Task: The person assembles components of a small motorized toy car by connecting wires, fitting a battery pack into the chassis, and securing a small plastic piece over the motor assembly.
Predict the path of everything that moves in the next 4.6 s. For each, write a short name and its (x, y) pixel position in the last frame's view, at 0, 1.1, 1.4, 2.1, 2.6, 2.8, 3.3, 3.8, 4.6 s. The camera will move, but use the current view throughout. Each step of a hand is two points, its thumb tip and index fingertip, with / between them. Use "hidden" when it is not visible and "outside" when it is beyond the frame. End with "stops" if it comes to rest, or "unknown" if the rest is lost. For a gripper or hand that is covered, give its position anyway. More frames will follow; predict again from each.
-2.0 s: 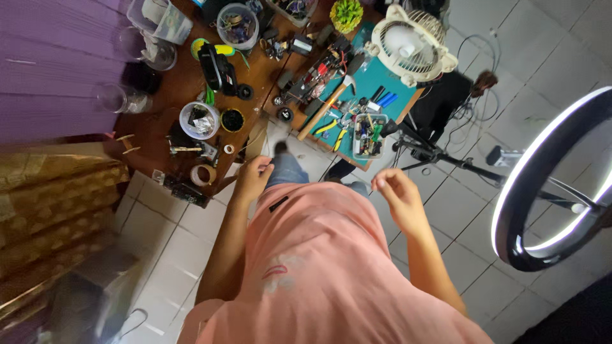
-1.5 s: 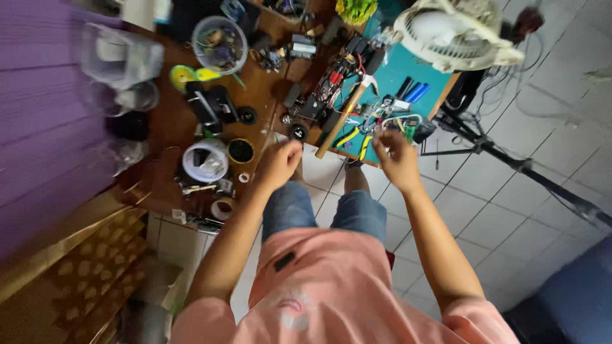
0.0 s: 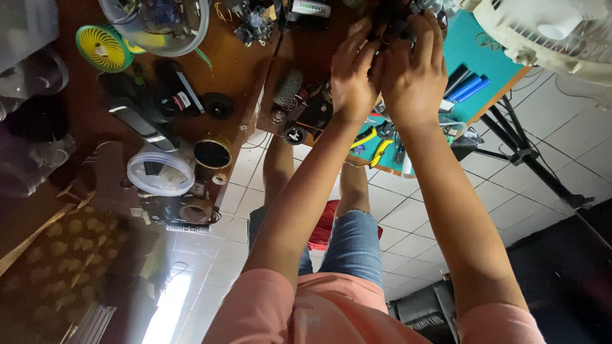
black electronic module with red and black wires: (397, 27) (395, 28) (391, 27) (413, 39) (413, 33) (416, 32) (411, 30) (428, 45) (469, 119)
left hand: (380, 56)/(378, 39) (378, 60)/(373, 43) (373, 62)/(374, 43) (373, 58)/(366, 45) (384, 51)/(359, 22) (394, 37)/(369, 1) (388, 34)/outside (387, 33)/outside (372, 117)/(363, 95)
right hand: (391, 51)/(396, 46) (387, 53)/(388, 47) (388, 51)/(390, 44) (399, 52)/(429, 28) (393, 47)/(418, 21) (397, 43)/(418, 19) (393, 41)/(410, 22) (409, 63)/(435, 37) (473, 141)/(473, 83)

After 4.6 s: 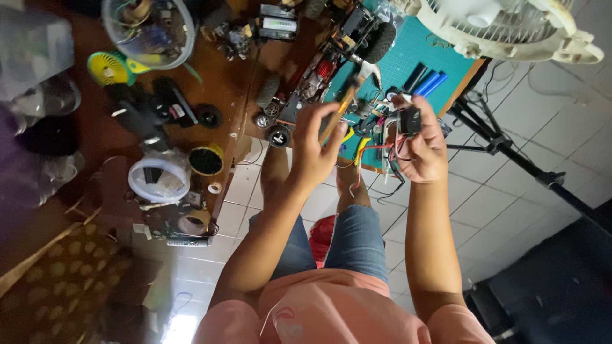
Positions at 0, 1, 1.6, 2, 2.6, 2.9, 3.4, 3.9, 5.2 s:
black electronic module with red and black wires: (409, 120) (274, 211) (264, 215) (268, 216) (276, 237) (318, 262) (342, 298) (329, 326) hidden
small wooden toy car chassis with wheels: hidden (170, 228) (180, 206) (163, 215) (143, 291) outside outside outside outside
left hand: (342, 122)/(335, 106) (225, 254)/(228, 253) (191, 192)/(197, 194) (178, 200)/(183, 202) (177, 258)/(181, 253) (211, 321)/(219, 313) outside outside outside
right hand: (417, 139)/(416, 98) (278, 212)/(268, 204) (268, 216)/(260, 206) (273, 216)/(265, 206) (273, 245)/(268, 223) (311, 275)/(312, 245) (343, 307)/(343, 279) (326, 330)/(322, 311) outside/(299, 332)

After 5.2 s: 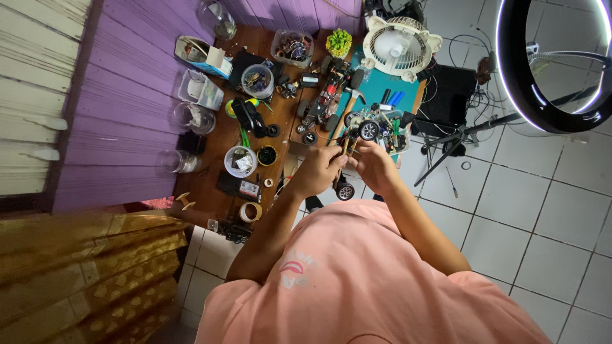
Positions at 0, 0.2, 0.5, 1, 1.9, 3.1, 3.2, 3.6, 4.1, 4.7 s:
black electronic module with red and black wires: hidden hidden (360, 149) (372, 143) (380, 139) (399, 137) (398, 136) (394, 139) (393, 138) (369, 143)
small wooden toy car chassis with wheels: (348, 156) (347, 158) (347, 159) (305, 153) (309, 154) (306, 158) (306, 158) (306, 157) (307, 156) (324, 148)
left hand: (346, 157)/(342, 164) (347, 158)/(343, 164) (346, 158)/(344, 165) (309, 158)/(308, 163) (312, 154)/(307, 160) (316, 164)/(308, 168) (317, 165)/(308, 168) (316, 163)/(308, 165) (315, 162)/(309, 166) (332, 157)/(324, 158)
right hand: (363, 148)/(351, 139) (361, 154)/(352, 141) (363, 152)/(356, 139) (382, 146)/(364, 134) (387, 141)/(370, 130) (404, 138)/(393, 127) (403, 138)/(392, 127) (405, 141)/(385, 126) (404, 142)/(385, 125) (381, 143)/(364, 130)

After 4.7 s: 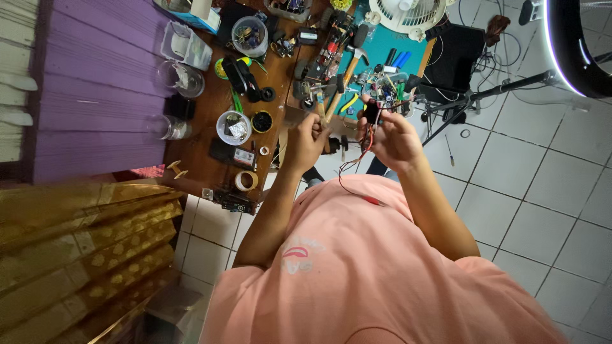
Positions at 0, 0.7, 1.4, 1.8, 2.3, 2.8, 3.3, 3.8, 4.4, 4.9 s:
black electronic module with red and black wires: (372, 113) (352, 118) (343, 114) (345, 119) (345, 121) (345, 122) (344, 124) (349, 125) (356, 123) (353, 133)
small wooden toy car chassis with wheels: (322, 117) (337, 123) stops
left hand: (330, 127)/(322, 129) (343, 129)/(336, 124) (338, 134)/(341, 124) (339, 138)/(345, 136) (340, 137)/(343, 138) (337, 136)/(342, 137) (334, 138)/(342, 134) (342, 139)/(343, 135) (338, 137)/(338, 131) (337, 134)/(336, 129)
right hand: (387, 113)/(367, 98) (350, 123)/(350, 108) (345, 121)/(347, 109) (345, 127)/(350, 117) (346, 128)/(342, 120) (347, 128)/(341, 119) (345, 130)/(340, 122) (351, 131)/(345, 127) (359, 130)/(356, 122) (355, 142)/(349, 125)

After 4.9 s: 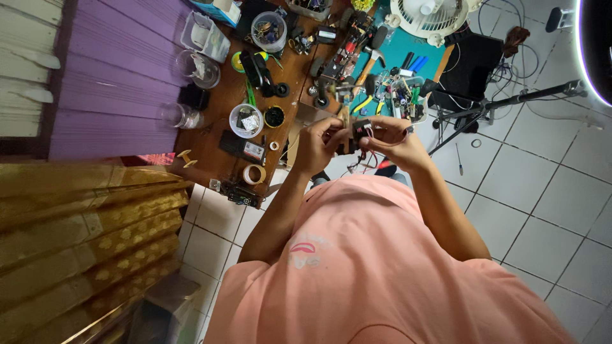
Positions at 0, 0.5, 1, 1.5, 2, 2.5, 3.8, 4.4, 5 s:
black electronic module with red and black wires: (362, 131) (374, 126) (361, 128) (367, 130) (365, 126) (362, 129) (409, 120) (469, 137) (388, 136)
small wooden toy car chassis with wheels: (345, 124) (339, 126) (345, 129) (348, 132) (348, 128) (348, 125) (346, 123) (335, 141) (270, 193)
left hand: (346, 131)/(345, 126) (339, 135)/(340, 131) (341, 141)/(344, 136) (346, 144)/(347, 135) (345, 142)/(344, 134) (350, 138)/(346, 131) (348, 137)/(343, 130) (337, 151)/(333, 144) (276, 194)/(274, 192)
right hand: (364, 140)/(359, 123) (377, 133)/(372, 113) (363, 139)/(366, 121) (363, 143)/(364, 118) (361, 139)/(365, 118) (366, 140)/(366, 127) (424, 118)/(395, 120) (490, 143)/(461, 143) (401, 135)/(386, 143)

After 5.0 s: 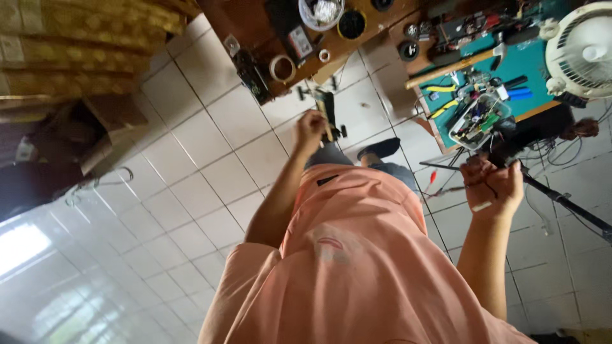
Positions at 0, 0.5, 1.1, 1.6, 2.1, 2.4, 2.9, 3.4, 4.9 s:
black electronic module with red and black wires: (504, 153) (479, 126) (470, 164) (477, 155) (522, 163) (556, 188) outside (595, 118) (607, 190)
small wooden toy car chassis with wheels: (324, 115) (269, 55) (277, 11) (284, 17) (302, 32) stops
left hand: (326, 118)/(325, 115) (281, 63)/(280, 63) (284, 23)/(281, 22) (286, 27)/(285, 32) (313, 77)/(308, 68) (367, 119)/(365, 110) (342, 130)/(338, 124) (388, 147)/(388, 142) (423, 127)/(418, 130)
right hand: (520, 163)/(494, 158) (491, 133)/(474, 133) (477, 168)/(464, 160) (485, 162)/(470, 154) (530, 173)/(514, 162) (565, 201)/(543, 191) outside/(611, 182) (611, 129)/(576, 116) outside/(597, 192)

